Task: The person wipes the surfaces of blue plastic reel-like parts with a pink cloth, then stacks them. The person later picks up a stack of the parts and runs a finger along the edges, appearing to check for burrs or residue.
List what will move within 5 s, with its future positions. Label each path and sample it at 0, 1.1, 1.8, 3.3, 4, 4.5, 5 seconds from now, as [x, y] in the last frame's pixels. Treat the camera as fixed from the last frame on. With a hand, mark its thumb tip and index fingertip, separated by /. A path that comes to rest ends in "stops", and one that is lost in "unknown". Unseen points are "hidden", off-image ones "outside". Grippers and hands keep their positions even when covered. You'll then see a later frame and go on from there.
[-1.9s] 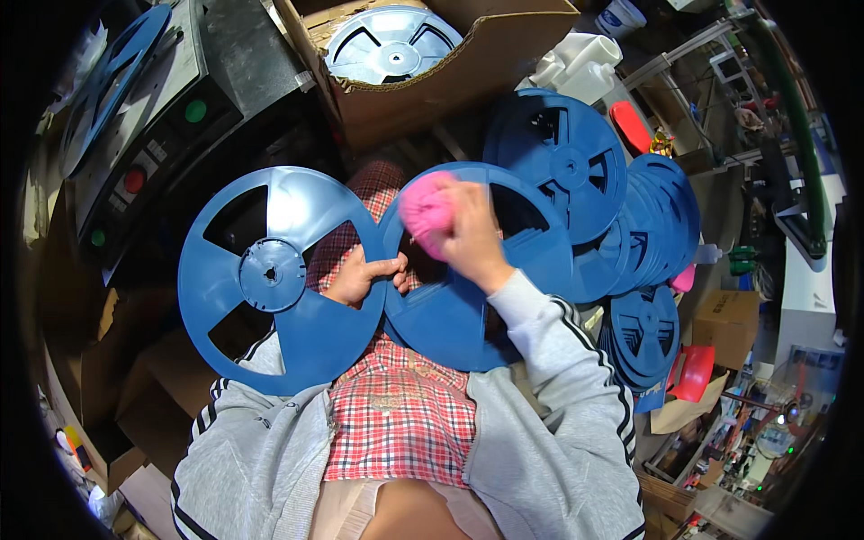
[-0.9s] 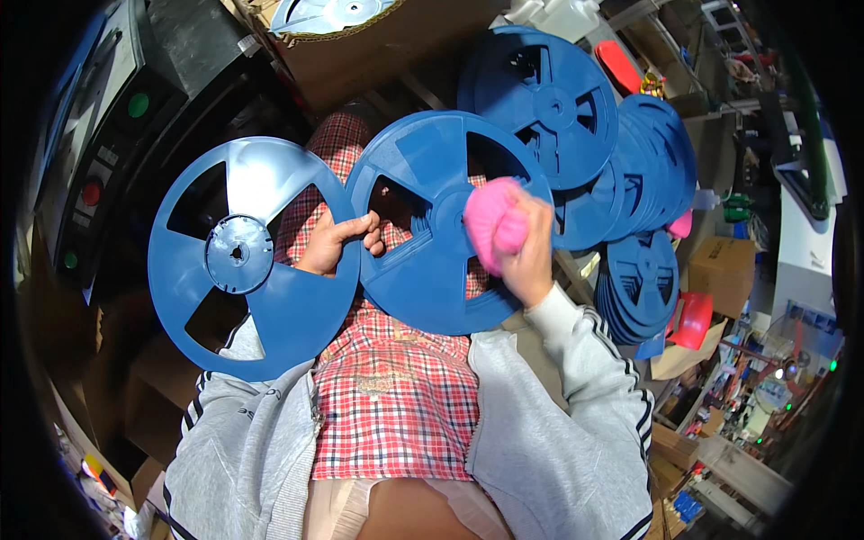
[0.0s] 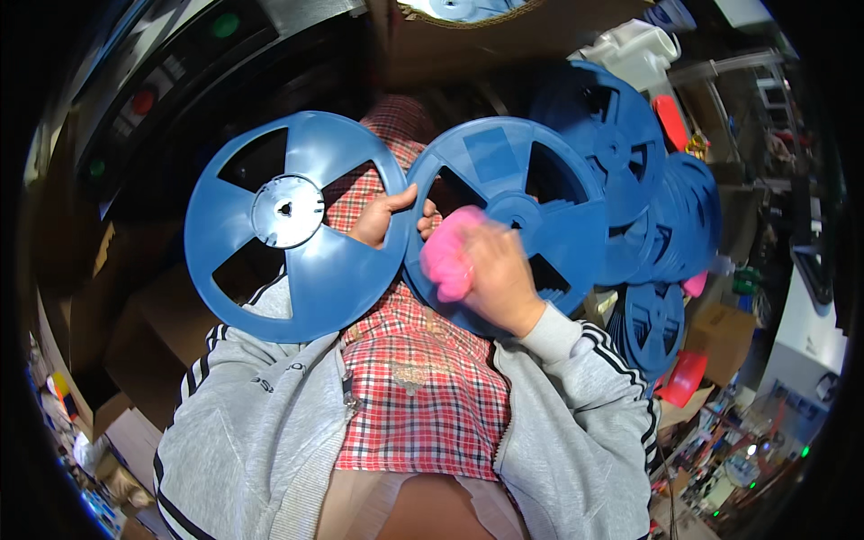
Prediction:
pink cloth pad: [451, 254] [611, 286] [286, 311] [463, 197] [429, 290] [455, 287] [476, 231]
blue plastic reel stack, raised hub up: [289, 215] [288, 212] [291, 170] [291, 201] [293, 193] [290, 194] [288, 199]
blue plastic reel stack, flat side up: [512, 219] [512, 226] [503, 216] [501, 227] [501, 222] [501, 219] [496, 210]
left hand: [414, 180]/[430, 208] [423, 202]/[427, 207] [413, 211]/[416, 213] [420, 207]/[420, 203] [418, 197]/[413, 193] [419, 194]/[413, 195] [406, 220]/[426, 209]
right hand: [456, 274]/[461, 248] [622, 273]/[604, 254] [286, 312]/[282, 286] [467, 205]/[477, 173] [440, 310]/[446, 294] [454, 309]/[464, 283] [474, 241]/[485, 212]

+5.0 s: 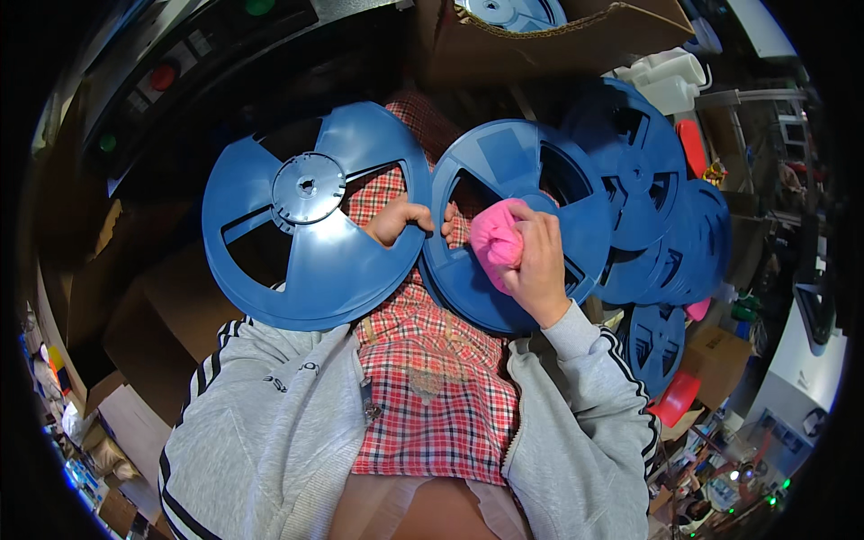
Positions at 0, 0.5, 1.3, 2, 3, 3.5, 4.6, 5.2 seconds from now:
pink cloth pad: [498, 243] [450, 199] [473, 147] [607, 281] [629, 295] [626, 285] [581, 222] [472, 313]
blue plastic reel stack, raised hub up: [309, 193] [313, 183] [310, 186] [308, 188] [325, 178] [328, 174] [309, 179] [310, 193]
left hand: [429, 224]/[449, 215] [412, 240]/[433, 220] [420, 235]/[449, 220] [429, 221]/[446, 211] [450, 211]/[447, 198] [448, 207]/[446, 185] [431, 220]/[446, 201] [438, 209]/[439, 205]
right hand: [495, 252]/[509, 225] [454, 219]/[457, 193] [470, 149]/[484, 125] [615, 274]/[610, 261] [642, 286]/[628, 276] [641, 272]/[632, 269] [583, 216]/[588, 192] [480, 323]/[484, 291]

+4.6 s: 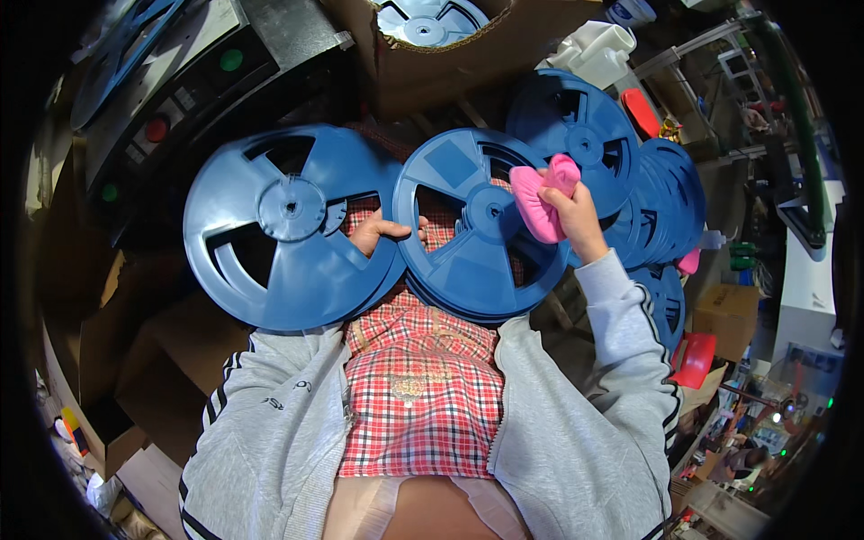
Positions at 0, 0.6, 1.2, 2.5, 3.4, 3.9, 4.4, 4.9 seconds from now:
pink cloth pad: [540, 198] [461, 305] [410, 168] [404, 188] [445, 238] [478, 242] [581, 259] [570, 135]
left hand: [406, 229]/[417, 211] [410, 218]/[411, 216] [409, 225]/[410, 225] [420, 232]/[422, 214] [408, 208]/[408, 210] [408, 208]/[406, 212] [414, 216]/[407, 205] [386, 222]/[398, 213]
right hand: [540, 191]/[540, 171] [472, 313]/[467, 281] [419, 183]/[423, 148] [420, 189]/[415, 158] [451, 255]/[451, 218] [480, 257]/[493, 232] [592, 246]/[575, 234] [634, 130]/[533, 86]

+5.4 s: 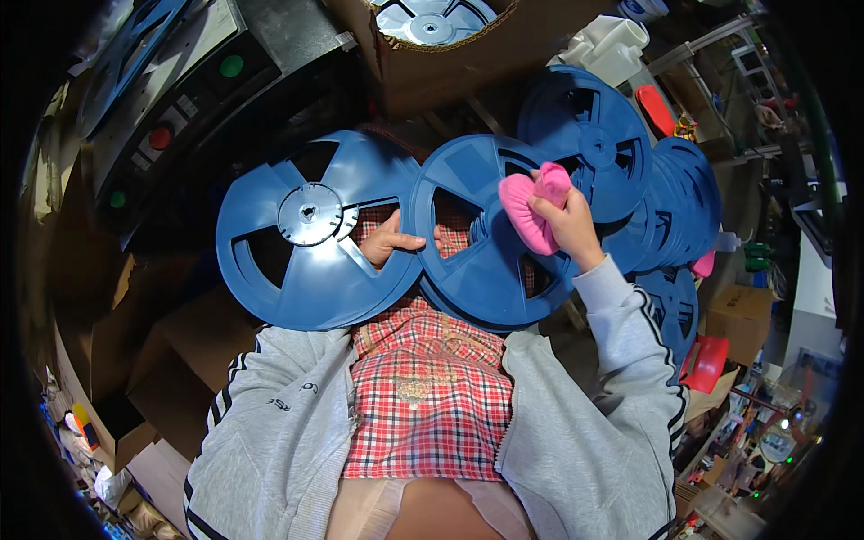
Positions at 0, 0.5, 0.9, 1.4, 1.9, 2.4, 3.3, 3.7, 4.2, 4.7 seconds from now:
pink cloth pad: [532, 207] [493, 199] [436, 157] [559, 226] [560, 211] [481, 245] [415, 191] [414, 251] [457, 265] [588, 268]
left hand: [423, 245]/[427, 205] [430, 229]/[428, 203] [429, 232]/[424, 206] [428, 232]/[424, 205] [425, 229]/[423, 209] [426, 226]/[423, 205] [436, 240]/[436, 212] [399, 197]/[430, 208] [422, 212]/[421, 213] [426, 228]/[419, 208]
right hand: [530, 200]/[532, 180] [501, 204]/[504, 173] [449, 164]/[456, 137] [556, 229]/[572, 209] [558, 216]/[569, 193] [486, 262]/[496, 234] [427, 203]/[418, 173] [425, 269]/[424, 244] [472, 273]/[475, 247] [598, 256]/[585, 244]

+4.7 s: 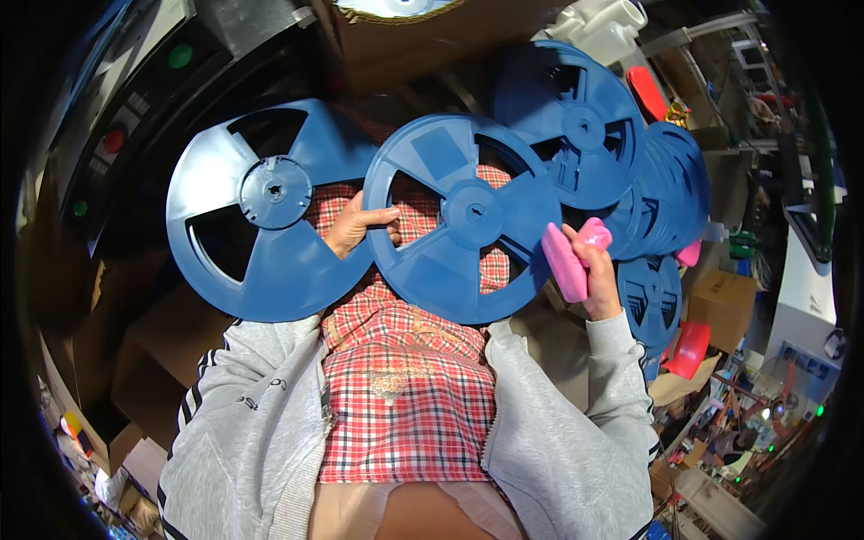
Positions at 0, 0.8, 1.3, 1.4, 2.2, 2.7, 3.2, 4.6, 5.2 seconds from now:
pink cloth pad: [570, 256] [379, 197] [421, 204] [388, 206] [423, 268] [552, 243] [541, 190] [387, 167] [449, 179]
blue plastic reel stack, raised hub up: [275, 196] [277, 197] [278, 199] [279, 197] [282, 182] stops
blue plastic reel stack, flat side up: [471, 213] [470, 254] [471, 220] [470, 218] [475, 206] [474, 212] stops
left hand: [397, 212]/[391, 190] [351, 202]/[374, 184] [377, 210]/[388, 183] [373, 208]/[383, 183] [392, 211]/[393, 192] [393, 215]/[392, 188] [393, 219]/[394, 187] [364, 195]/[404, 190] [400, 213]/[403, 195]
right hand: [581, 245]/[568, 231] [357, 155]/[335, 143] [418, 201]/[397, 116] [383, 213]/[364, 119] [435, 264]/[437, 230] [544, 249]/[559, 224] [534, 188]/[549, 171] [396, 190]/[392, 156] [464, 188]/[469, 153]

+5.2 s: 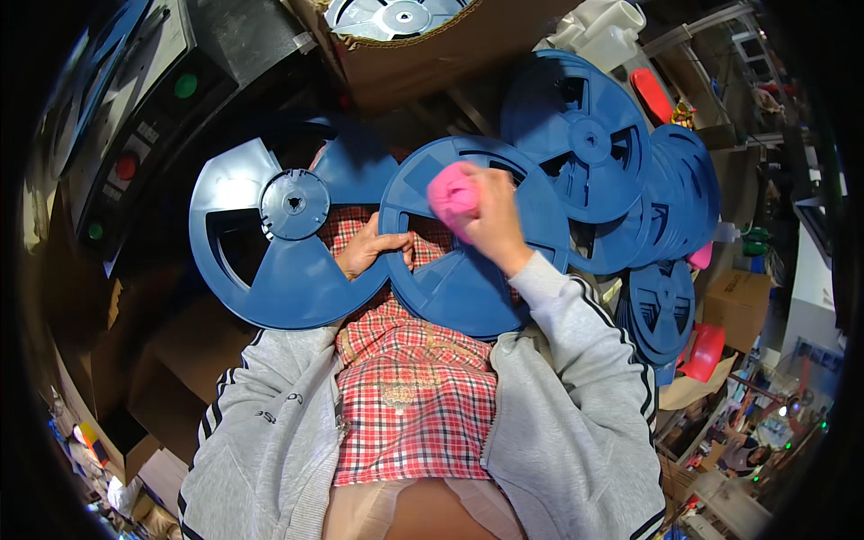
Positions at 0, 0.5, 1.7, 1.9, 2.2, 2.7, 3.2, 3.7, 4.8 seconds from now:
pink cloth pad: [455, 198] [503, 232] [606, 252] [591, 255] [617, 263] [472, 318] [340, 315] [402, 300] [521, 229]
blue plastic reel stack, raised hub up: [294, 208] [292, 208] [301, 200] [303, 199] [302, 200] [259, 225] [285, 224] [288, 228] [287, 202]
blue plastic reel stack, flat side up: [475, 234] [477, 232] [483, 230] [484, 230] [489, 231] [481, 277] [480, 240] stops
left hand: [408, 235]/[410, 216] [403, 232]/[406, 215] [409, 230]/[409, 205] [412, 232]/[413, 203] [410, 235]/[411, 209] [386, 230]/[402, 216] [391, 244]/[407, 227] [392, 237]/[409, 218] [387, 231]/[401, 199]
right hand: [470, 207]/[473, 172] [508, 244]/[519, 219] [615, 236]/[592, 224] [602, 237]/[587, 237] [626, 245]/[604, 236] [472, 297]/[410, 241] [328, 337]/[284, 275] [402, 303]/[366, 246] [516, 203]/[503, 202]

